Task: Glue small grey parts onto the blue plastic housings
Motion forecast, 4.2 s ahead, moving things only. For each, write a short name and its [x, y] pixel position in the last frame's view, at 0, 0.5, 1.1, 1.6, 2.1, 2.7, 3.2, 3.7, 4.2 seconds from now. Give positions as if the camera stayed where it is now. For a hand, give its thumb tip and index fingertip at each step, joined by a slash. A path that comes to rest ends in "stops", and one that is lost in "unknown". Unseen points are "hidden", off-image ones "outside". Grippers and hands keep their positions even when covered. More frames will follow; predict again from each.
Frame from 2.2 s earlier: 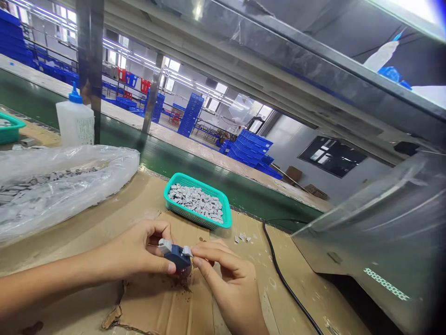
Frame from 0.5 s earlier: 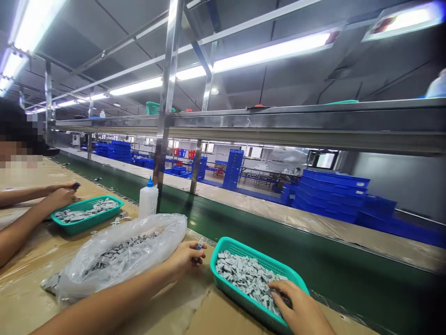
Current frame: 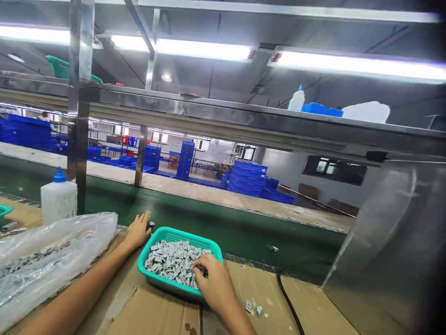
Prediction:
blue plastic housing with grey tip: [149, 224] [133, 220] [136, 224] [122, 220] stops
small grey part: hidden hidden hidden hidden hidden [204, 260] [206, 259] [206, 257] [168, 332]
left hand: [154, 226]/[152, 215] [147, 227]/[144, 222] [147, 226]/[145, 220] [146, 229]/[143, 222] [146, 229]/[144, 222] [141, 230]/[144, 221] [144, 230]/[146, 221] [147, 232]/[145, 223] [152, 231]/[152, 221]
right hand: [199, 269]/[193, 269] [200, 272]/[189, 265] [200, 272]/[189, 269] [198, 278]/[187, 264] [198, 269]/[191, 268] [202, 261]/[200, 257] [200, 255]/[202, 257] [206, 253]/[205, 247] outside/[167, 319]

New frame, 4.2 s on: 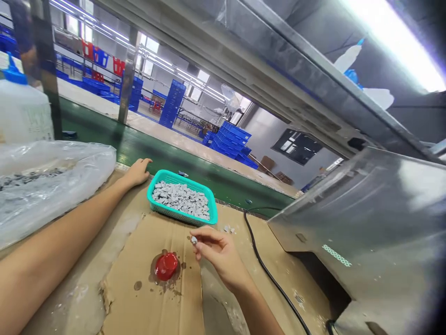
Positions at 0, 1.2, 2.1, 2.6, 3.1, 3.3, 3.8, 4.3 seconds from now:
blue plastic housing with grey tip: [183, 173] [183, 173] [147, 162] [167, 176] [185, 210] stops
small grey part: [194, 240] [174, 256] [178, 252] [186, 245] [206, 209] [201, 210] stops
left hand: [152, 170]/[152, 162] [153, 170]/[152, 161] [153, 161]/[151, 157] [172, 169]/[172, 172] [196, 222]/[186, 214] [196, 225]/[180, 215] stops
right hand: [196, 243]/[192, 233] [183, 257]/[171, 260] [188, 253]/[176, 255] [197, 246]/[188, 246] [206, 211]/[206, 204] [204, 214]/[204, 207] [206, 214]/[200, 212] [208, 212]/[203, 211]

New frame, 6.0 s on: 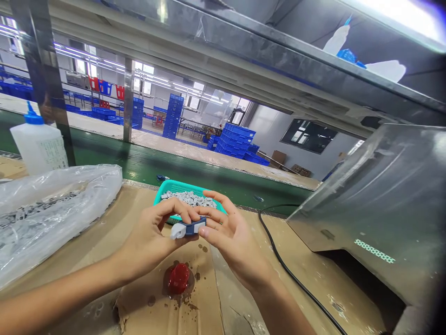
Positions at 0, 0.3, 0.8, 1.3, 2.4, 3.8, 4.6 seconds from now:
blue plastic housing with grey tip: [190, 228] [191, 235] [187, 219] [157, 178] hidden hidden hidden
blue plastic housing with grey tip: [162, 178] [162, 178] [162, 178] [162, 178] [153, 237] [146, 229] [159, 216]
small grey part: hidden hidden hidden hidden [198, 220] [183, 269] [195, 226]
left hand: [199, 231]/[190, 225] [192, 238]/[189, 236] [197, 227]/[186, 219] [161, 175]/[159, 177] [185, 225]/[188, 228] [170, 206]/[174, 222] [174, 227]/[176, 215]
right hand: [199, 225]/[206, 192] [197, 234]/[203, 197] [237, 197]/[233, 179] [198, 210]/[199, 210] [198, 221]/[194, 212] [191, 274]/[180, 277] [203, 232]/[196, 230]

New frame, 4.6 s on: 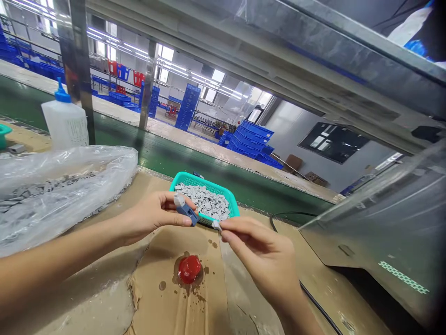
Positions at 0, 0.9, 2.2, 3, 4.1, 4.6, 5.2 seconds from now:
blue plastic housing with grey tip: [186, 210] [188, 200] [180, 189] [191, 200] [186, 199] [191, 201] [195, 204]
small grey part: [216, 224] [193, 207] hidden hidden hidden hidden hidden
small grey part: hidden hidden [226, 199] [215, 214] [195, 263] [196, 266] [220, 203]
left hand: [194, 222]/[195, 209] [198, 209]/[198, 206] [188, 184]/[188, 180] [218, 211]/[208, 214] [194, 209]/[196, 195] [198, 196]/[201, 199] [207, 205]/[207, 200]
right hand: [224, 232]/[218, 229] [201, 227]/[192, 206] [225, 196]/[222, 196] [223, 218]/[213, 217] [207, 266]/[197, 271] [209, 272]/[196, 277] [222, 207]/[220, 203]

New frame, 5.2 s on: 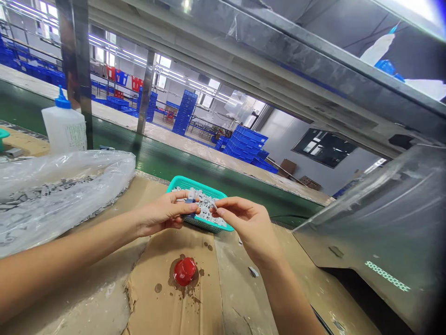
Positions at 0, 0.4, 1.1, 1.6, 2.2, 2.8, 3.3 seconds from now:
blue plastic housing with grey tip: [190, 205] [198, 206] [202, 212] stops
left hand: [202, 206]/[202, 202] [201, 210]/[202, 206] [206, 220]/[203, 212] [207, 221]/[201, 213] [206, 220]/[200, 212] [208, 218]/[203, 214] [201, 219]/[210, 221]
right hand: [216, 209]/[214, 205] [221, 210]/[217, 207] [222, 212]/[216, 210] [226, 210]/[218, 208] [224, 216]/[215, 213] [216, 214]/[212, 220] [213, 212]/[211, 216]

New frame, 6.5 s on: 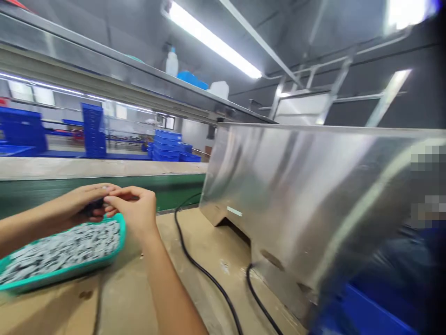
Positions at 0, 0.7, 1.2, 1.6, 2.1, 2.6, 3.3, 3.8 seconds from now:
blue plastic housing with grey tip: [96, 205] outside outside outside outside outside stops
small grey part: hidden outside [1, 311] outside outside [5, 268] outside outside
left hand: [116, 190]/[114, 197] outside outside outside outside/[7, 255] outside outside outside
right hand: [101, 197]/[103, 194] outside [19, 307]/outside outside outside [17, 264]/[3, 266] [13, 272]/outside [13, 276]/outside

